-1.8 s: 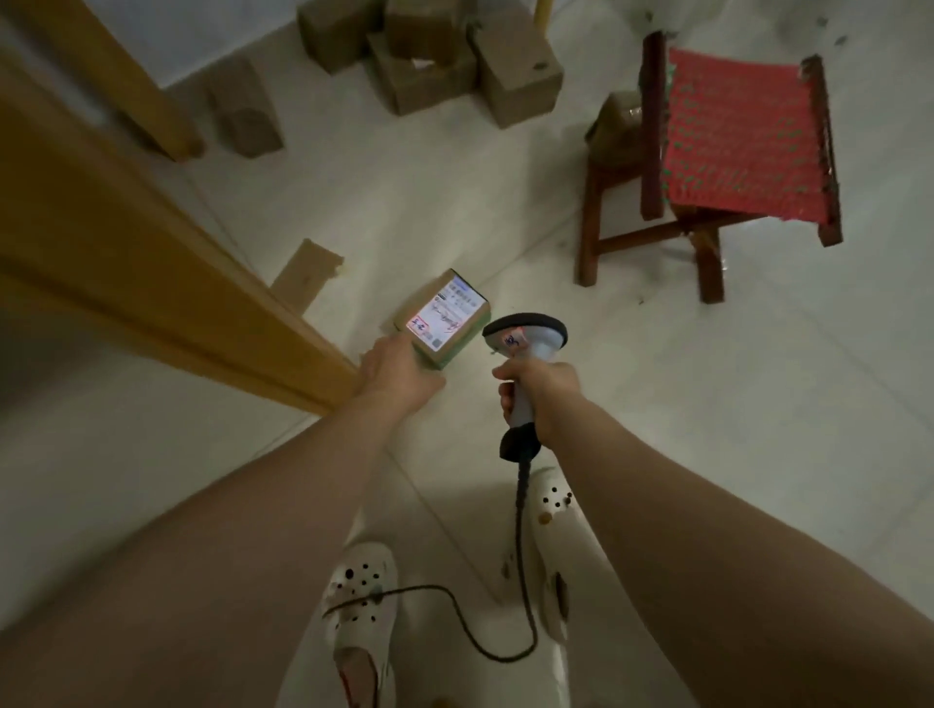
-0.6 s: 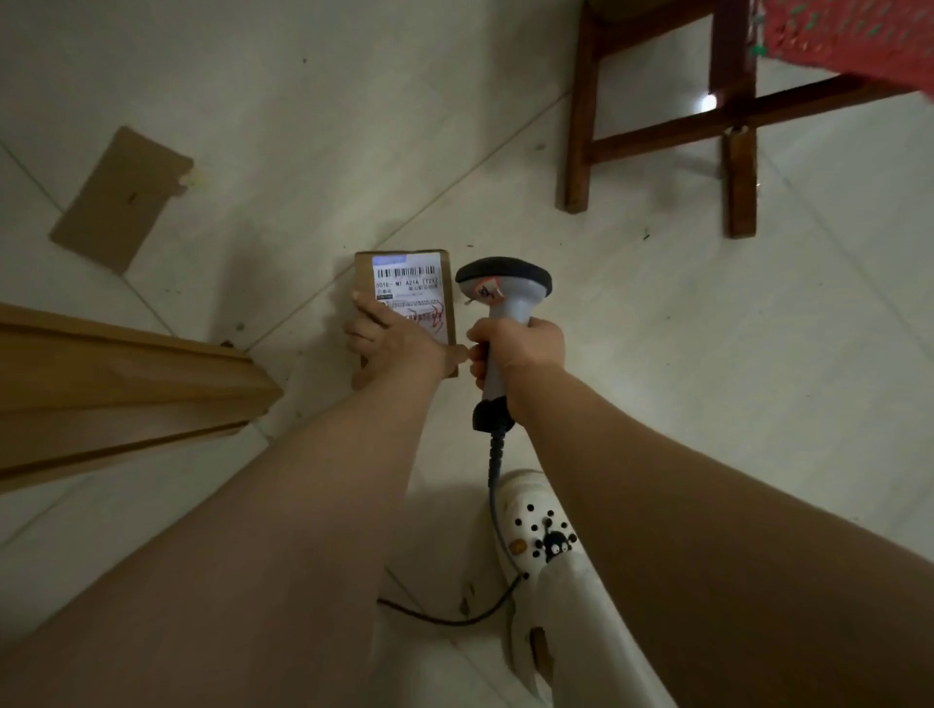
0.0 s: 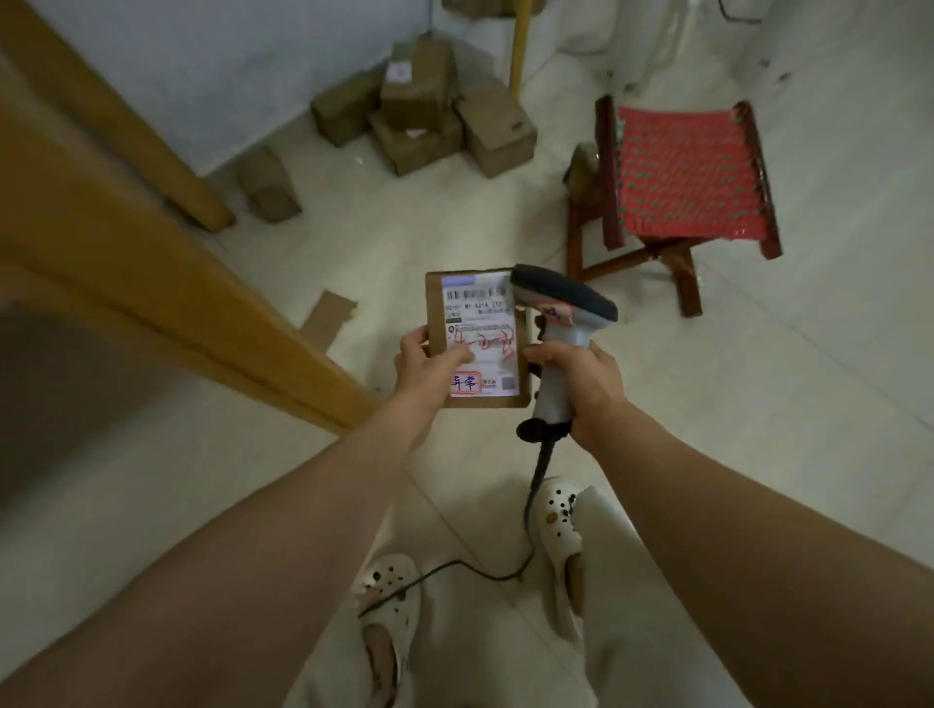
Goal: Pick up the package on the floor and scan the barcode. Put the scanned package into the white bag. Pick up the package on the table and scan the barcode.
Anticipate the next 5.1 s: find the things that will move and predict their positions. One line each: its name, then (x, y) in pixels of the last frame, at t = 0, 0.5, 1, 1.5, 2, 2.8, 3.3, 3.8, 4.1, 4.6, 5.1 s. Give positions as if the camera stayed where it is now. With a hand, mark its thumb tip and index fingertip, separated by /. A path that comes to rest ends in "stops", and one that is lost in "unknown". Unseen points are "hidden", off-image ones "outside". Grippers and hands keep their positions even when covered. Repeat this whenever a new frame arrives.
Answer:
corded barcode scanner: (559, 336) (297, 631) hidden hidden hidden hidden hidden hidden hidden hidden hidden
small box with green tape: (477, 337) (64, 645) hidden hidden hidden hidden hidden hidden hidden hidden hidden
left hand: (472, 356)/(436, 334) outside unknown
right hand: (528, 354)/(542, 343) (221, 703)/(223, 647) unknown

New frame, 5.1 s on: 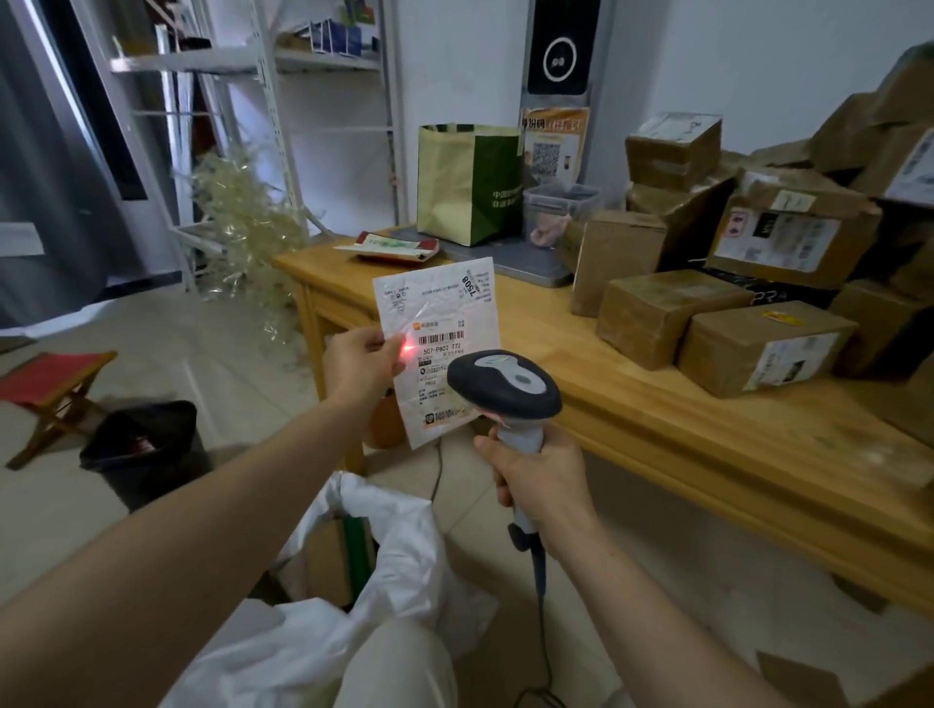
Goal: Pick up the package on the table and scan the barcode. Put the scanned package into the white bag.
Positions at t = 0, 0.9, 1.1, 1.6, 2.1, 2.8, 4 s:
corded barcode scanner: (514, 423) (446, 478) (448, 496) (526, 499) outside outside (475, 497)
white padded mailer: (439, 347) (290, 495) (260, 530) hidden hidden hidden (318, 541)
brown box with large white label: outside outside outside outside outside outside (406, 463)
left hand: (398, 333)/(400, 336) (245, 483)/(250, 481) (239, 530)/(243, 529) (382, 486)/(381, 473) (842, 468)/(815, 404) outside (419, 411)/(400, 398)
right hand: (480, 438)/(492, 447) (415, 497)/(428, 502) (419, 515)/(432, 520) (492, 510)/(504, 521) (861, 517)/(890, 530) outside (459, 529)/(474, 531)

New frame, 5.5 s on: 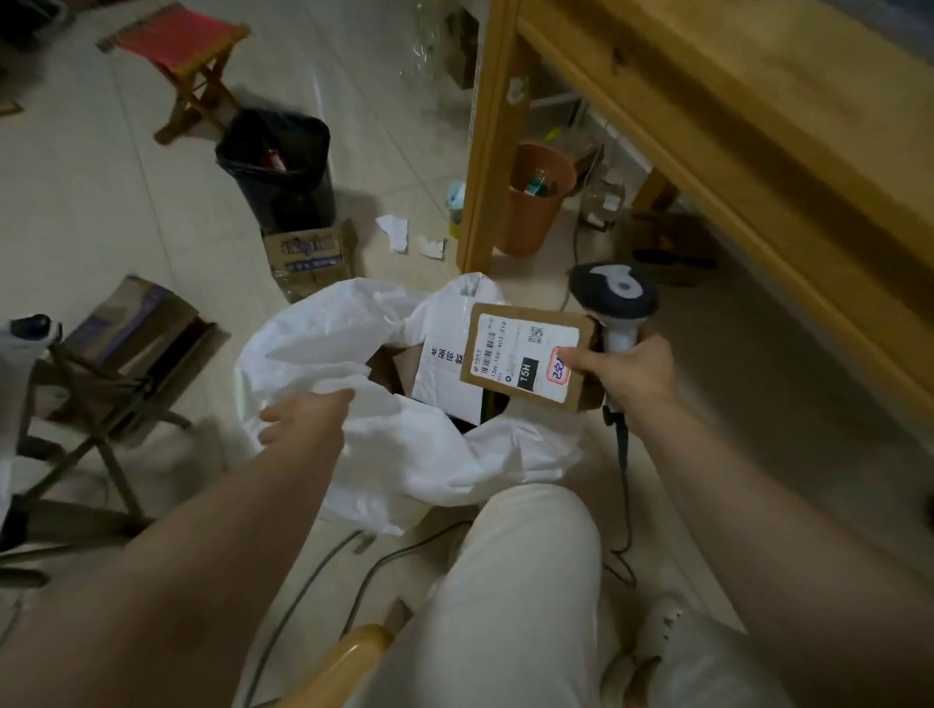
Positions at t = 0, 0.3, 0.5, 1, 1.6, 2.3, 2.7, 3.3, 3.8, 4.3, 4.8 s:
corded barcode scanner: (617, 321) (517, 332) (445, 368) (510, 336) outside outside outside outside (893, 467) (792, 445) (756, 432)
brown box with large white label: (528, 355) (478, 376) (426, 435) (394, 441) hidden hidden hidden hidden hidden hidden hidden
long brown box with yellow sticker: outside outside outside outside outside outside outside outside (688, 337) (602, 337) (585, 339)
large white woven bag: (401, 401) (384, 392) (389, 385) (397, 400) (416, 517) stops
left hand: (349, 390)/(280, 410) (291, 380)/(282, 395) (273, 351)/(273, 363) (301, 374)/(271, 360) (781, 274)/(751, 213) outside outside outside (803, 182)/(722, 143) (693, 198)/(614, 166) (665, 194)/(595, 169)
right hand: (558, 353)/(591, 340) (492, 381)/(526, 340) (437, 428)/(461, 373) (488, 367)/(507, 357) (905, 343)/(913, 379) outside outside outside (796, 513)/(849, 510) (719, 482)/(772, 485) (691, 475)/(736, 467)

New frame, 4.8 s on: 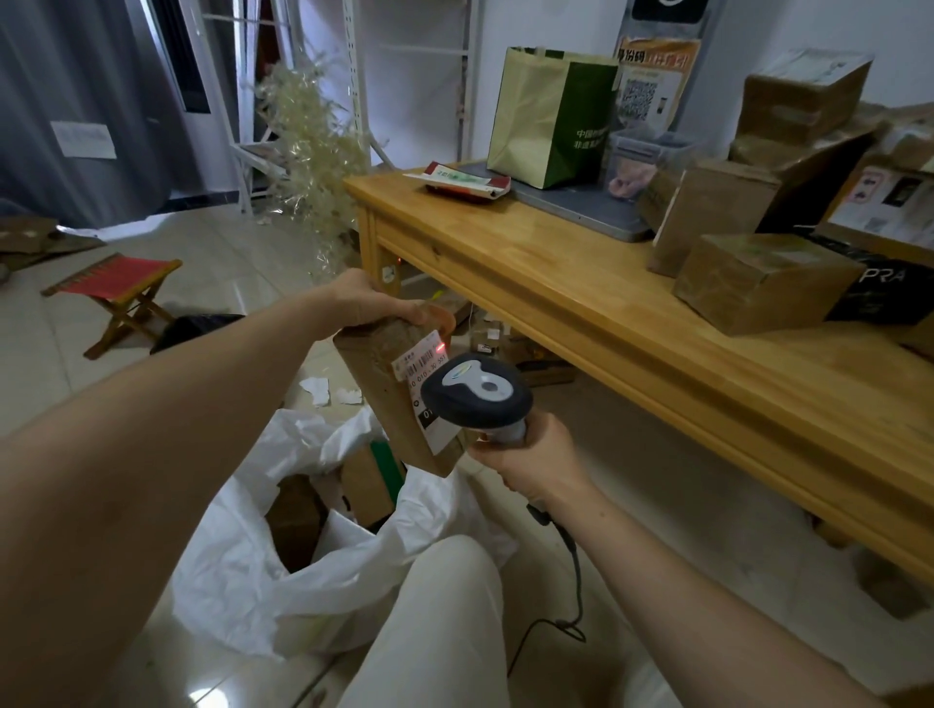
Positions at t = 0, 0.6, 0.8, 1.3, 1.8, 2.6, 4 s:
corded barcode scanner: (487, 412) (477, 444) (498, 441) (697, 370) (858, 351) (848, 382) (545, 356)
long brown box with yellow sticker: (404, 391) (319, 493) (332, 534) stops
brown box with handwritten label: (763, 282) (763, 282) (763, 282) (763, 282) (778, 277) (707, 302) (436, 326)
left hand: (426, 315)/(400, 311) (353, 444)/(334, 425) (370, 445)/(367, 421) (600, 308)/(588, 285) (773, 300)/(731, 211) (698, 256)/(637, 281) (491, 269)/(446, 237)
right hand: (469, 446)/(482, 431) (454, 474)/(468, 459) (473, 466)/(486, 453) (655, 362)/(659, 380) (816, 330)/(816, 351) (805, 358)/(807, 380) (526, 388)/(537, 374)

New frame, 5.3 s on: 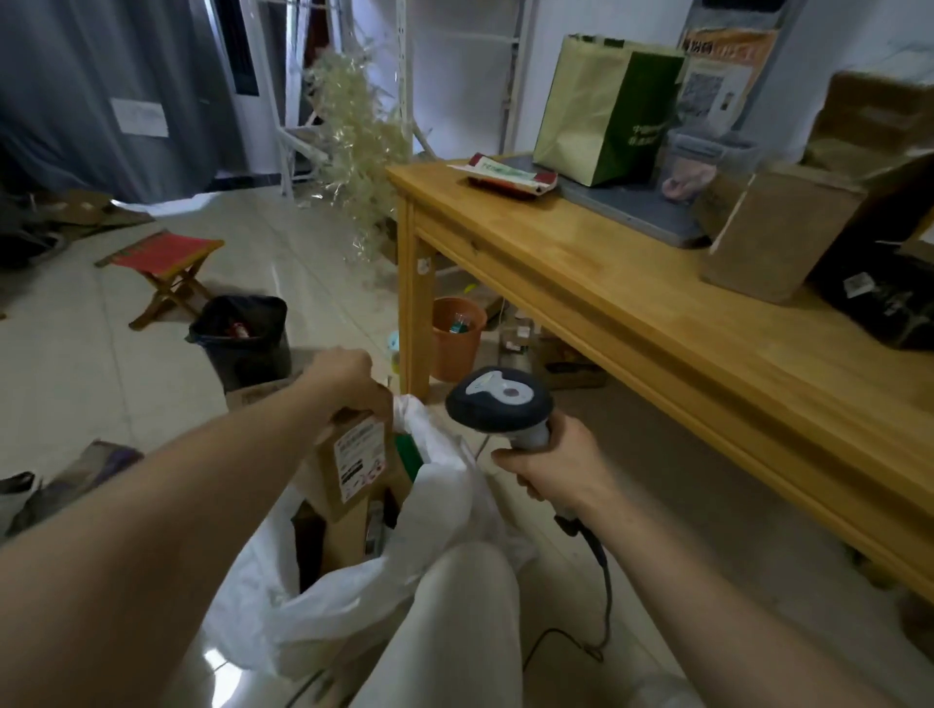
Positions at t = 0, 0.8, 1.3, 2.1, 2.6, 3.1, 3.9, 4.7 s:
corded barcode scanner: (512, 423) (533, 439) (836, 353) outside outside outside outside (839, 397)
brown box with handwritten label: (347, 455) (358, 524) hidden hidden hidden hidden hidden (350, 533)
flat Happy New Year box: outside outside outside outside outside (807, 382) (810, 283) (655, 260)
left hand: (391, 409)/(364, 384) (412, 486)/(416, 468) (721, 310)/(713, 273) outside (849, 306)/(864, 282) (762, 422)/(724, 306) (727, 341)/(750, 209) (627, 325)/(586, 228)
right hand: (492, 457)/(507, 432) (510, 459)/(522, 454) (780, 351)/(791, 361) outside outside outside (863, 407)/(886, 420) (772, 398)/(794, 413)

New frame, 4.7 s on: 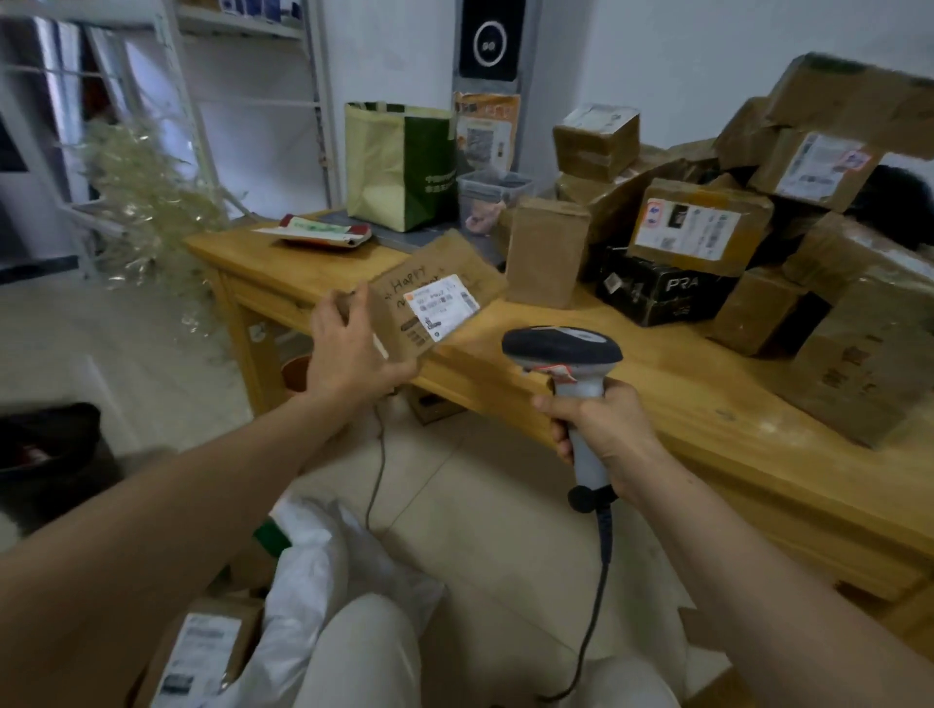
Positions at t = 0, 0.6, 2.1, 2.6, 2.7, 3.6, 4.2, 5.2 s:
corded barcode scanner: (572, 385) (399, 466) outside outside outside (794, 426) (680, 362) (645, 346)
flat Happy New Year box: (426, 299) (126, 574) hidden hidden hidden hidden hidden hidden
tall box wrapped in shiny tape: (868, 358) hidden (869, 363) (850, 368) (772, 411) (666, 324) (541, 284) (516, 283)
left hand: (422, 360)/(364, 281) (196, 559)/(115, 582) (913, 330)/outside outside/(891, 309) (899, 350)/(840, 334) (664, 357)/(635, 345) (537, 332)/(501, 297) (508, 331)/(470, 300)
right hand: (530, 398)/(547, 406) (369, 487)/(381, 489) outside outside outside (757, 392)/(746, 415) (619, 362)/(641, 373) (586, 346)/(607, 360)

